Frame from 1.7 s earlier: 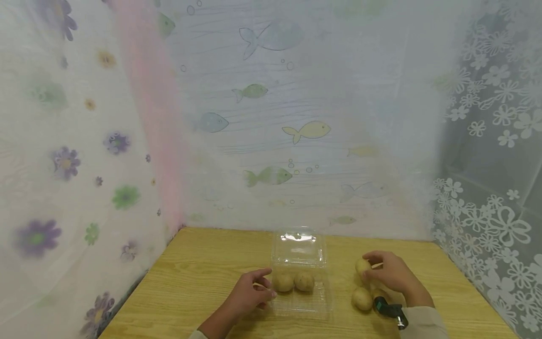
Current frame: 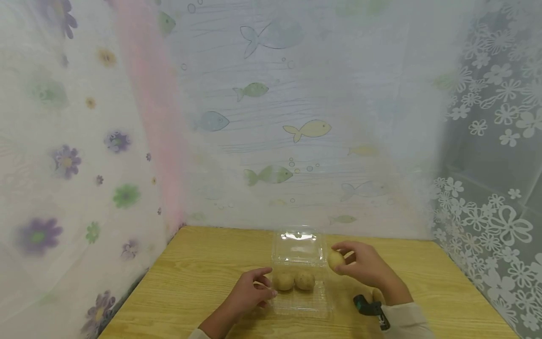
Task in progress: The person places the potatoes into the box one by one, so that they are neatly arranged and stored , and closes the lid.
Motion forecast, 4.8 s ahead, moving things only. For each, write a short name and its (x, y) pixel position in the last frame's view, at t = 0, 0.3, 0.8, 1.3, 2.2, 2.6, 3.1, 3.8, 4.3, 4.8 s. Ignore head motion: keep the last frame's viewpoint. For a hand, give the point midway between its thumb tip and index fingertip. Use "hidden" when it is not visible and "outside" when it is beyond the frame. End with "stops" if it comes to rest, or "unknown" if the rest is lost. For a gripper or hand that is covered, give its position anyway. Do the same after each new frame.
small yellow potato: (336, 261) (332, 264) (323, 268) (318, 273) (322, 276) stops
right hand: (330, 258) (325, 261) (317, 267) (312, 273) (317, 277) (316, 277) (316, 277) (314, 277) stops

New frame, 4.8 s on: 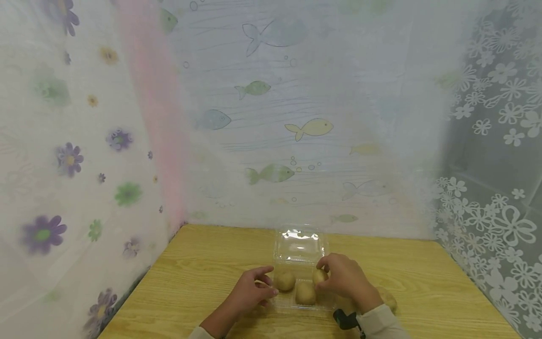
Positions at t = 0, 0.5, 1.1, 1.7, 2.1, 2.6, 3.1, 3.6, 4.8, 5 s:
round yellow potato: (306, 294) (306, 294) (306, 294) (302, 294) (301, 293) (303, 288) (302, 283) stops
right hand: (314, 280) (315, 283) (315, 284) (304, 291) (302, 292) (302, 288) (301, 283) stops

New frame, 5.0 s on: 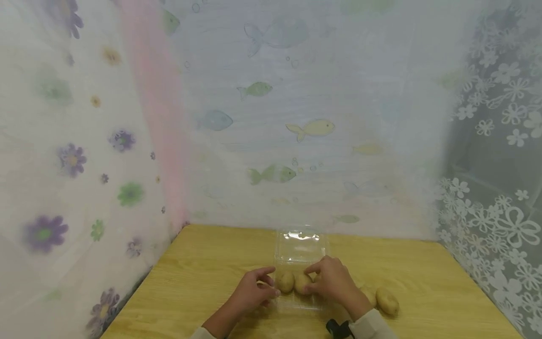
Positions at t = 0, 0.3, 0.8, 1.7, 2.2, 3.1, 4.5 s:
small yellow potato: (368, 297) (368, 297) (368, 297) (368, 297) (367, 299) (373, 304) (351, 279)
right hand: (300, 281) (302, 274) (326, 269) (363, 286) (361, 296) (364, 301) (339, 275)

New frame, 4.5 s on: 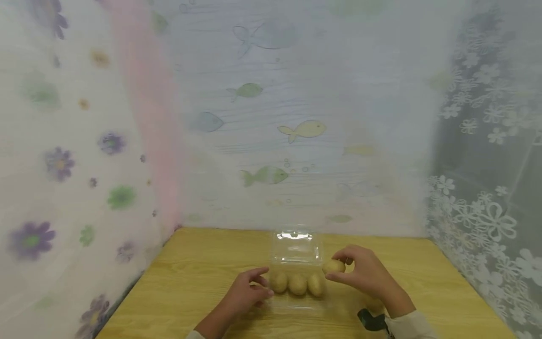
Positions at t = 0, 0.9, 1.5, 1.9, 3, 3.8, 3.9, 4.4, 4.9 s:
small yellow potato: (334, 269) (310, 276) (296, 285) (297, 300) (295, 312) stops
left hand: (269, 279) (269, 278) (269, 279) (273, 288) (277, 294) stops
right hand: (326, 268) (301, 275) (291, 285) (290, 298) (288, 309) (289, 308) (289, 307) (294, 309) (296, 310)

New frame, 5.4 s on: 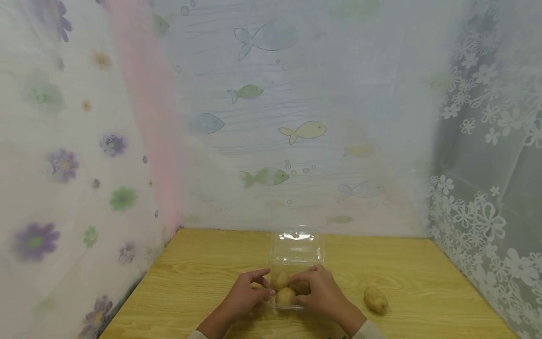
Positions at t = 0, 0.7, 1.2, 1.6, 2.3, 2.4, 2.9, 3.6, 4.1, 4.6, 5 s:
right hand: (287, 292) (307, 279) (330, 268) (345, 266) (366, 278) (367, 281) (372, 287) (374, 292) (372, 292) (370, 291) (368, 288)

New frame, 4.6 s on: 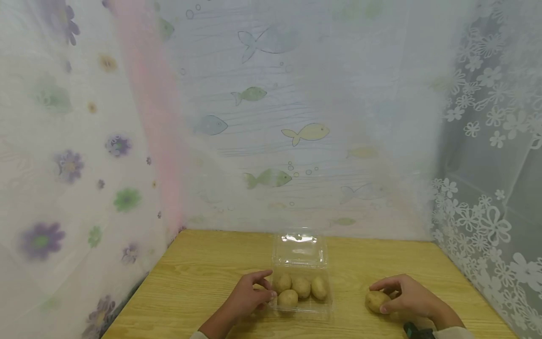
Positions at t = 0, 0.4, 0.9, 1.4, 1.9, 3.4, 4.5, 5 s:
oblong yellow potato: (378, 301) (377, 299) (374, 291) (366, 281) (355, 274) (322, 283) (312, 295) (310, 297)
right hand: (373, 294) (371, 292) (367, 284) (359, 276) (348, 270) (315, 281) (305, 294) (303, 297)

